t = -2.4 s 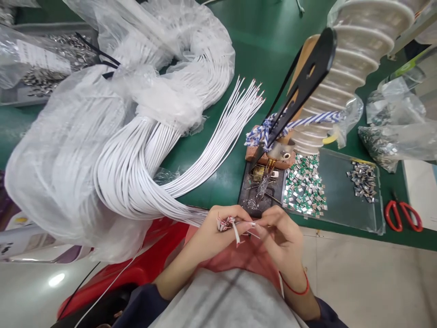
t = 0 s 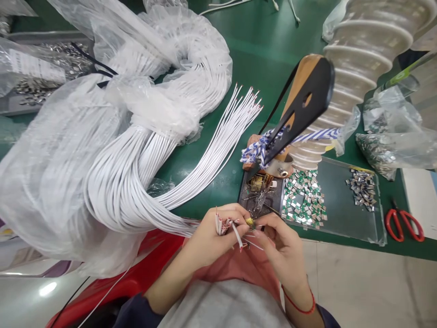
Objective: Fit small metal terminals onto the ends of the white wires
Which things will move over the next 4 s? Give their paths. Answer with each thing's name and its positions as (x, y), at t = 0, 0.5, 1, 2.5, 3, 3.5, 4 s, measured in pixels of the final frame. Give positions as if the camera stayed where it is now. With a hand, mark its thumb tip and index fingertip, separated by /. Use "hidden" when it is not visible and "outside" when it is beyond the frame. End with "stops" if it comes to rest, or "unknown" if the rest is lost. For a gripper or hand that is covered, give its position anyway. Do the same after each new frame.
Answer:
bunch of white wires: (225, 225) (223, 224) (228, 220) (225, 222) (225, 225) (229, 251) (234, 265)
left hand: (251, 226)/(248, 239) (250, 223)/(246, 237) (248, 218)/(246, 231) (247, 217)/(246, 232) (249, 222)/(249, 236) (251, 250)/(248, 264) (253, 262)/(254, 268)
right hand: (255, 229)/(252, 226) (256, 226)/(253, 224) (264, 219)/(265, 226) (269, 222)/(270, 229) (257, 225)/(253, 226) (256, 240)/(250, 242) (257, 249)/(251, 256)

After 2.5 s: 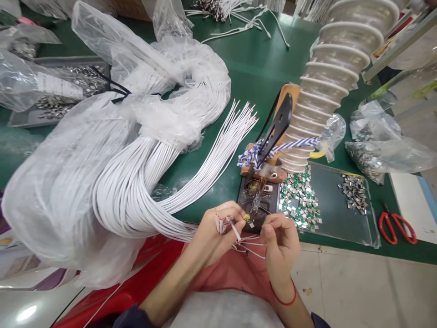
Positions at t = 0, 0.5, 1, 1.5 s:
bunch of white wires: (224, 224) (224, 228) (228, 254) (233, 267)
left hand: (245, 219)/(243, 234) (247, 224)/(247, 238) (249, 251)/(247, 267) (251, 264)/(252, 271)
right hand: (266, 224)/(267, 231) (255, 228)/(251, 229) (254, 242)/(248, 244) (255, 252)/(249, 259)

